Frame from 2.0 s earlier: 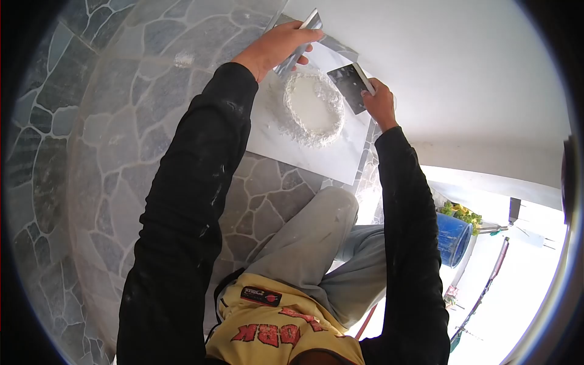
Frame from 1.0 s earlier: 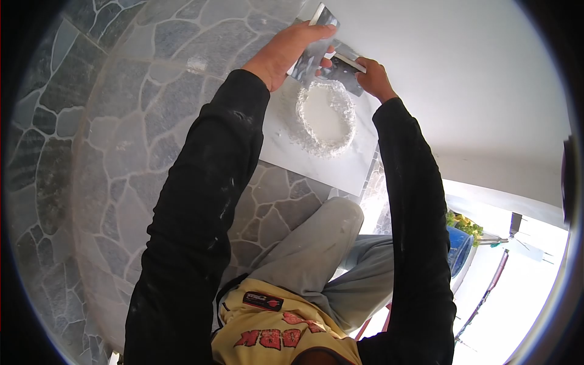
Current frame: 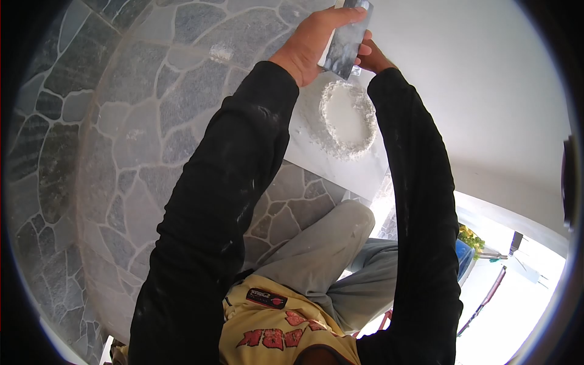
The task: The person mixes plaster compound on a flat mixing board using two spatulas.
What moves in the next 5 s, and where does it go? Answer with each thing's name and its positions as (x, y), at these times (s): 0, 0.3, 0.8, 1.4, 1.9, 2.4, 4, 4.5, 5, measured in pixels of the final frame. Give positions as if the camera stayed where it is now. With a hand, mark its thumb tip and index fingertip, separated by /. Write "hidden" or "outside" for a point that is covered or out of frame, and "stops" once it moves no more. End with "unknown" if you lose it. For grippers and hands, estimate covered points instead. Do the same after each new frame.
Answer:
wide metal spatula with white grip: (347, 38) (345, 41) (346, 40) (345, 37) (348, 38) (379, 67) (285, 160) (283, 160) (293, 179)
dark metal spatula with white grip: (357, 68) (358, 68) (378, 77) (366, 72) (393, 109) (395, 104) (381, 174) (369, 168) (383, 175)
left hand: (358, 10)/(366, 25) (355, 8)/(369, 21) (361, 14)/(368, 17) (359, 12)/(366, 17) (364, 14)/(369, 20) (369, 72)/(364, 58) (280, 148)/(275, 144) (282, 146)/(275, 139) (292, 169)/(278, 153)
right hand: (344, 46)/(336, 41) (369, 67)/(362, 57) (394, 82)/(393, 73) (376, 72)/(373, 60) (405, 112)/(402, 108) (411, 115)/(411, 107) (383, 174)/(380, 172) (376, 173)/(372, 172) (388, 185)/(386, 179)

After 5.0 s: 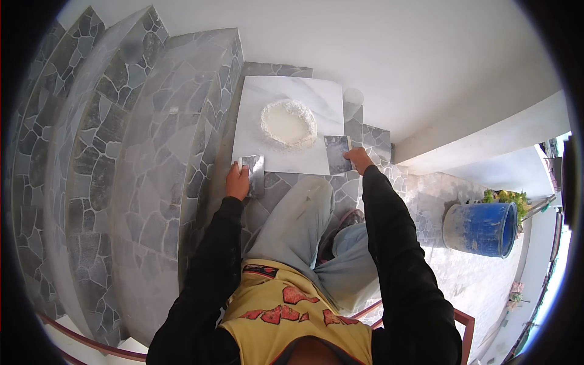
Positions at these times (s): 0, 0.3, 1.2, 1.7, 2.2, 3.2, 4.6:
wide metal spatula with white grip: (252, 176) (242, 168) (249, 138) (258, 123) (237, 131) (259, 115) (248, 115)
dark metal spatula with white grip: (339, 154) (342, 149) (336, 109) (332, 107) (330, 109) (305, 122) (316, 112)
left hand: (245, 166)/(237, 162) (234, 161)/(237, 162) (246, 139)/(241, 138) (259, 126)/(254, 123) (230, 128)/(224, 122) (254, 114)/(249, 110) (244, 111)/(242, 106)
right hand: (348, 160)/(344, 156) (344, 151)/(345, 151) (346, 110)/(347, 115) (341, 107)/(341, 108) (339, 111)/(340, 113) (311, 124)/(313, 126) (323, 114)/(325, 116)

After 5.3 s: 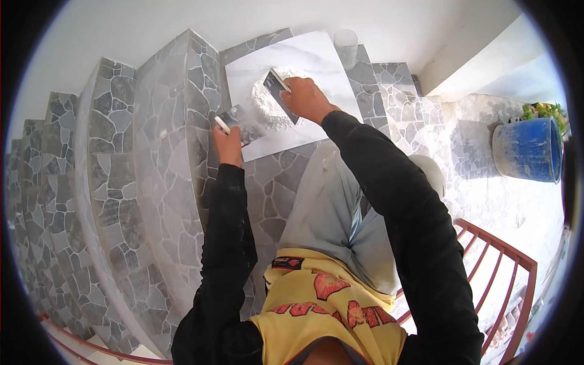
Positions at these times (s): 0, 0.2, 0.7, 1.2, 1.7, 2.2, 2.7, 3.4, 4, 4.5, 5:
wide metal spatula with white grip: (238, 126) (252, 153) (261, 127) (257, 112) (248, 146) (250, 118) (241, 96) (231, 108) (238, 96) stops
dark metal spatula with white grip: (281, 95) (275, 88) (280, 82) (281, 92) (271, 90) (281, 81) (282, 78) (285, 72) stops
left hand: (235, 128)/(228, 123) (249, 154)/(241, 152) (257, 128)/(251, 123) (257, 110)/(251, 106) (246, 143)/(239, 137) (246, 118)/(242, 112) (239, 95)/(236, 90) (226, 105)/(221, 103) (230, 94)/(225, 86) (231, 94)/(228, 85) (230, 89)/(227, 80)
right hand: (283, 93)/(288, 91) (281, 86)/(286, 86) (286, 79)/(292, 79) (290, 90)/(288, 82) (286, 94)/(282, 86) (296, 86)/(292, 77) (299, 83)/(296, 77) (300, 79)/(297, 70) stops

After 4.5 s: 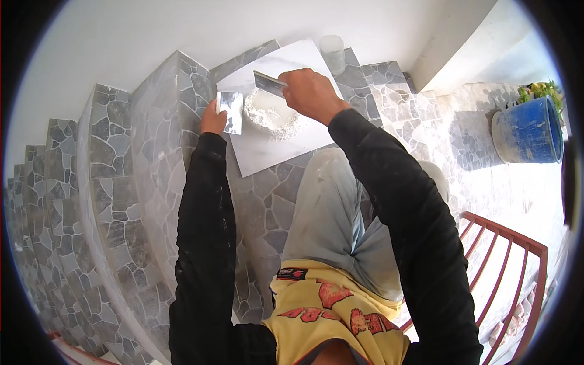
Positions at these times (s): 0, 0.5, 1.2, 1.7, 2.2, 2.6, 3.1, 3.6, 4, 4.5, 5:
wide metal spatula with white grip: (230, 112) (231, 108) (234, 141) (235, 122) (237, 119) (270, 164) (269, 143) (262, 130) (259, 152) (251, 130) (220, 108)
dark metal spatula with white grip: (271, 85) (270, 87) (270, 89) (270, 89) (264, 107) (267, 94) (269, 92) (268, 110) (259, 102) (261, 103) (273, 92)
left hand: (223, 112)/(219, 102) (223, 106)/(219, 97) (227, 140)/(218, 135) (232, 123)/(224, 117) (232, 120)/(219, 114) (266, 164)/(265, 160) (266, 143)/(266, 136) (258, 133)/(256, 127) (254, 151)/(253, 148) (245, 130)/(247, 128) (214, 108)/(213, 103)
right hand: (288, 90)/(285, 83) (287, 91)/(284, 83) (290, 91)/(287, 91) (290, 90)/(287, 89) (272, 107)/(272, 106) (276, 97)/(275, 88) (281, 93)/(279, 83) (285, 109)/(280, 105) (279, 104)/(277, 102) (279, 103)/(276, 100) (283, 90)/(287, 87)

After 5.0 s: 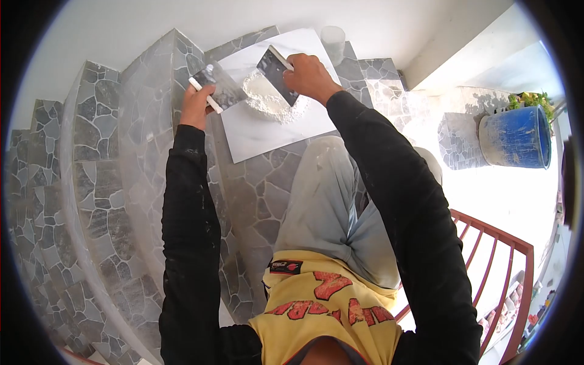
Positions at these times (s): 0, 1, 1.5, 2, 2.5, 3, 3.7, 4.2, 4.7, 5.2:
wide metal spatula with white grip: (218, 88) (217, 79) (217, 79) (216, 79) (220, 78) (239, 88) (210, 73) (203, 70) (196, 70) (193, 69)
dark metal spatula with white grip: (277, 74) (308, 111) (304, 115) (288, 126) (285, 135) (274, 95) (322, 70) (271, 57) (260, 61) (264, 68)
left hand: (212, 87)/(210, 83) (209, 79)/(213, 72) (208, 78)/(210, 74) (208, 79)/(211, 74) (210, 78)/(211, 70) (232, 90)/(238, 79) (201, 71)/(204, 67) (192, 69)/(195, 63) (182, 69)/(186, 63) (180, 70)/(185, 63)
right hand: (288, 73)/(292, 71) (309, 112)/(312, 113) (305, 119)/(306, 118) (283, 135)/(287, 130) (281, 142)/(283, 138) (275, 95)/(274, 97) (323, 67)/(329, 69) (277, 56)/(274, 52) (268, 59)/(265, 58) (272, 66)/(268, 64)

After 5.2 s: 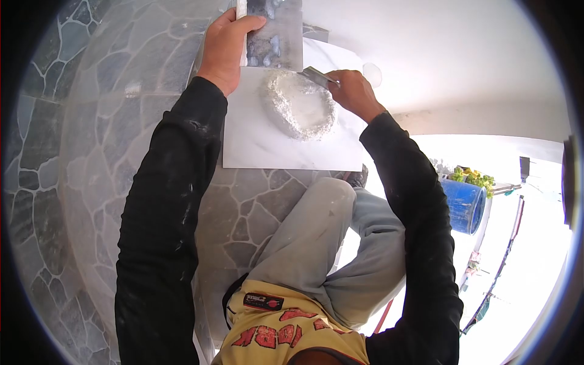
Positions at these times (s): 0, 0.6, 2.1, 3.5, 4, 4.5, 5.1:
wide metal spatula with white grip: (272, 31) (274, 38) (270, 39) (272, 46) stops
dark metal spatula with white grip: (320, 78) (336, 84) (271, 103) (309, 101) (316, 116) (305, 111) (338, 128)
right hand: (333, 83)/(326, 77) (344, 89)/(344, 88) (281, 92)/(271, 95) (331, 106)/(325, 101) (333, 123)/(331, 118) (318, 117)/(318, 112) (354, 126)/(349, 124)

